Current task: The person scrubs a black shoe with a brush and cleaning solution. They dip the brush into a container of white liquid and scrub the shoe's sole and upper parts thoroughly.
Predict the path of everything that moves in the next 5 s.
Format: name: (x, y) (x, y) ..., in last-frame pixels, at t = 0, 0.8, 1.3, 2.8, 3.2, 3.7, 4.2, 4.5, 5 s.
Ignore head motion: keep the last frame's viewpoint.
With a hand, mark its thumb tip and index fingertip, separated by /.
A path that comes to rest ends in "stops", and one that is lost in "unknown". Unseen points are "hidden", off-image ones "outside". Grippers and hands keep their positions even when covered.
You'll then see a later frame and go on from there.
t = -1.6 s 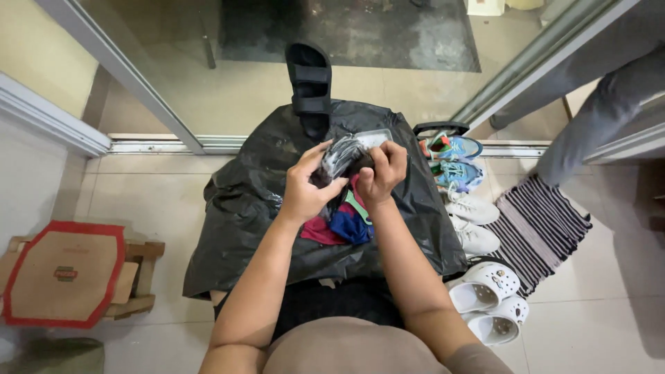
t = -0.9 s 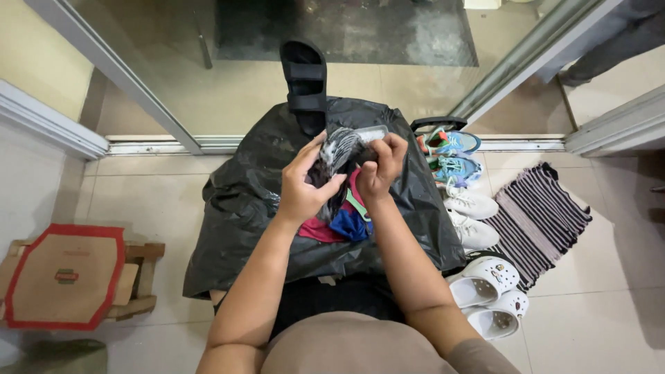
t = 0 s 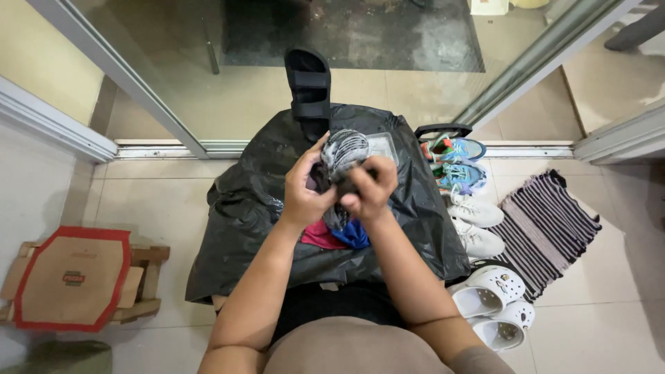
soapy black sandal: (340, 177) (339, 176) (324, 160) (315, 165) (329, 170) (322, 167) (293, 163) (262, 172) (254, 178)
dark scrub brush: (352, 182) (354, 180) (344, 168) (347, 170) (352, 171) (354, 166) (327, 129) (287, 139) (283, 142)
left hand: (343, 181)/(335, 156) (349, 189)/(333, 146) (331, 162)/(306, 152) (315, 183)/(299, 168) (338, 186)/(315, 148) (336, 189)/(313, 160) (300, 178)/(274, 155) (262, 183)/(237, 166) (245, 186)/(228, 171)
right hand: (339, 206)/(346, 172) (350, 202)/(351, 167) (334, 182)/(350, 152) (337, 176)/(348, 152) (345, 182)/(348, 160) (347, 177)/(354, 154) (332, 134)/(329, 122) (281, 150)/(285, 124) (271, 148)/(275, 118)

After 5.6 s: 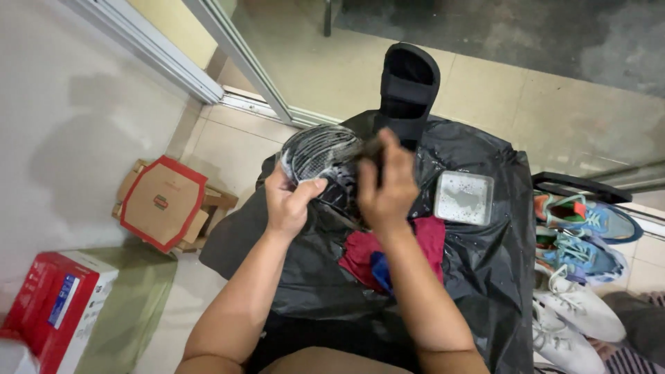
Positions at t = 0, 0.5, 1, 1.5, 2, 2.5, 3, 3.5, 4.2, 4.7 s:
soapy black sandal: (330, 172) (339, 171) (331, 170) (334, 169) (341, 183) (353, 185) (362, 203) (350, 204) (326, 201) (331, 198)
dark scrub brush: (371, 154) (381, 157) (360, 173) (373, 156) (381, 155) (364, 180) (380, 189) (381, 187) (366, 175) (344, 195)
left hand: (325, 182)/(314, 164) (335, 177)/(326, 159) (326, 178)/(316, 160) (331, 181)/(322, 163) (335, 195)/(329, 176) (367, 192)/(361, 177) (371, 207)/(364, 188) (362, 211)/(350, 193) (336, 203)/(325, 189) (347, 201)/(336, 186)
right hand: (363, 162)/(382, 133) (371, 161)/(397, 130) (345, 179)/(372, 146) (363, 164)/(390, 133) (372, 162)/(396, 133) (350, 187)/(370, 157) (375, 193)/(375, 177) (375, 199)/(380, 176) (360, 190)/(366, 163) (333, 212)/(338, 185)

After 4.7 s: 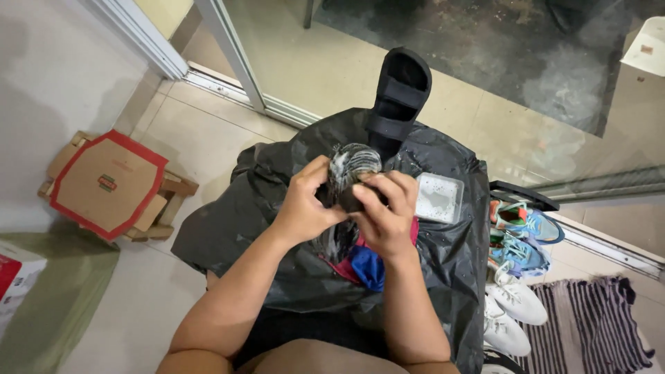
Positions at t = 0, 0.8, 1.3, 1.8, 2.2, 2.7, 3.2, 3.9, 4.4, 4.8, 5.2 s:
soapy black sandal: (344, 197) (362, 201) (381, 203) (385, 202) (387, 204) (398, 206) (390, 202) (388, 181) (392, 195) (391, 190) (386, 189)
dark scrub brush: (356, 195) (377, 199) (422, 192) (403, 206) (412, 214) (419, 222) (432, 211) (411, 211) (431, 207) (413, 205) (405, 200)
left hand: (359, 201)/(350, 186) (374, 212)/(370, 179) (392, 211)/(386, 174) (391, 214)/(389, 171) (392, 207)/(380, 188) (403, 210)/(395, 186) (390, 202)/(382, 182) (386, 184)/(371, 160) (392, 200)/(386, 178) (389, 197)/(383, 178) (384, 192)/(379, 175)
right hand: (343, 211)/(352, 186) (366, 208)/(386, 184) (412, 203)/(437, 178) (391, 215)/(413, 189) (403, 223)/(426, 194) (405, 226)/(439, 205) (420, 208)/(448, 191) (397, 214)/(428, 190) (415, 213)/(444, 188) (401, 214)/(427, 188) (394, 209)/(419, 185)

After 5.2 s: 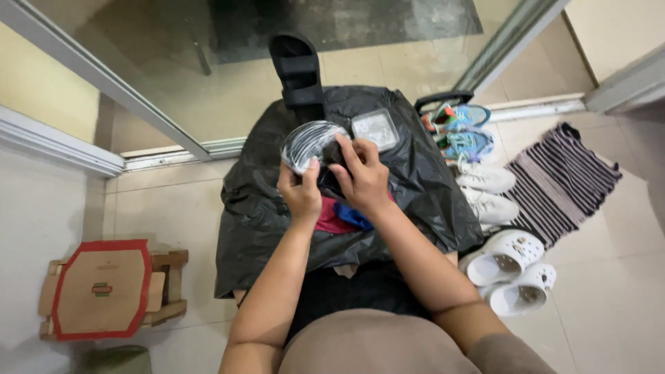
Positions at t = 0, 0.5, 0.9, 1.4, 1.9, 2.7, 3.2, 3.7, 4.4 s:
soapy black sandal: (318, 156) (311, 154) (315, 158) (317, 159) (326, 168) (332, 169) (328, 168) (334, 175) (338, 176)
dark scrub brush: (335, 154) (327, 156) (339, 145) (332, 139) (348, 135) (344, 130) (331, 155) (346, 140) (353, 135)
left hand: (317, 159)/(306, 149) (306, 153)/(293, 143) (305, 155)/(294, 144) (316, 153)/(303, 141) (325, 159)/(316, 153) (334, 158)/(324, 153) (330, 162)/(321, 160) (340, 171)/(330, 163) (345, 173)/(333, 162)
right hand: (331, 165)/(337, 136) (321, 167)/(327, 134) (332, 153)/(339, 124) (328, 148)/(336, 118) (345, 146)/(351, 117) (339, 141)/(350, 109) (325, 169)/(332, 137) (342, 153)/(348, 120) (349, 151)/(356, 115)

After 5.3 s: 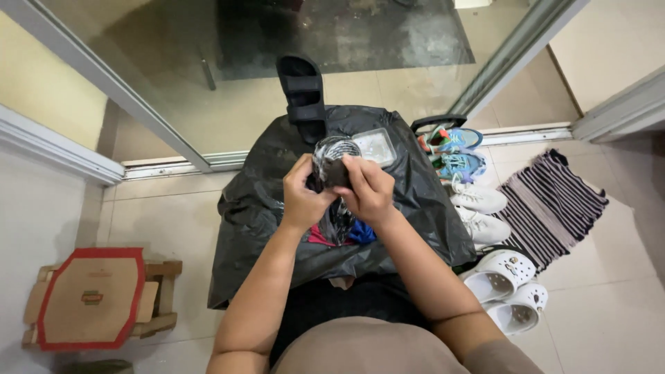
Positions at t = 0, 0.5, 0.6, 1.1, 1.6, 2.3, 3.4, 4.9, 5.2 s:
soapy black sandal: (336, 187) (335, 187) (335, 184) (329, 177) (328, 176) (330, 179) (327, 175) (334, 177) (334, 179)
dark scrub brush: (336, 173) (356, 159) (356, 145) (335, 166) (348, 166) (341, 171) (339, 148) (356, 142) (360, 151)
left hand: (350, 182)/(333, 171) (340, 184)/(331, 174) (344, 185)/(336, 172) (346, 175)/(329, 161) (333, 175)/(324, 163) (339, 176)/(332, 158) (334, 175)/(325, 161) (340, 179)/(333, 159) (340, 181)/(331, 165)
right hand: (332, 187)/(342, 156) (352, 172)/(361, 142) (351, 161)/(363, 127) (330, 182)/(340, 148) (345, 181)/(354, 150) (336, 187)/(347, 154) (336, 165)/(347, 129) (353, 157)/(363, 124) (357, 164)/(367, 135)

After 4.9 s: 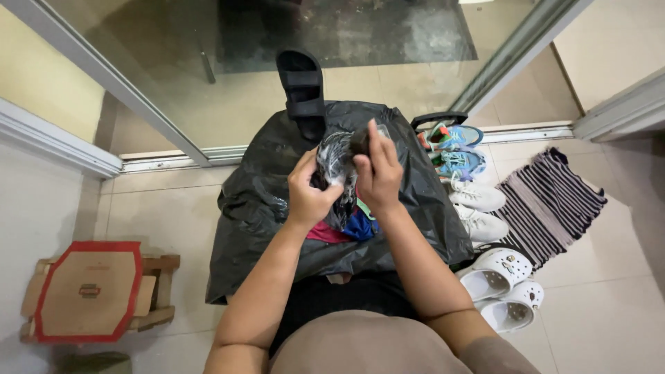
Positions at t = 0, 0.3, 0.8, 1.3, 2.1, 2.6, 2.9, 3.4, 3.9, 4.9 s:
dark scrub brush: (361, 142) (364, 151) (361, 145) (344, 166) (347, 163) (337, 167) (341, 149) (335, 172) (344, 168) (359, 147)
left hand: (343, 178)/(337, 158) (343, 181)/(335, 164) (345, 185)/(338, 170) (349, 181)/(336, 166) (346, 181)/(337, 164) (333, 178)/(324, 162) (336, 176)/(327, 164) (331, 178)/(321, 167) (328, 177)/(316, 168) (336, 172)/(318, 159)
right hand: (357, 157)/(368, 124) (361, 164)/(372, 135) (356, 161)/(368, 128) (337, 178)/(349, 147) (343, 178)/(356, 146) (332, 181)/(342, 150) (336, 166)/(348, 132) (329, 186)/(341, 155) (339, 182)/(349, 151) (354, 164)/(369, 135)

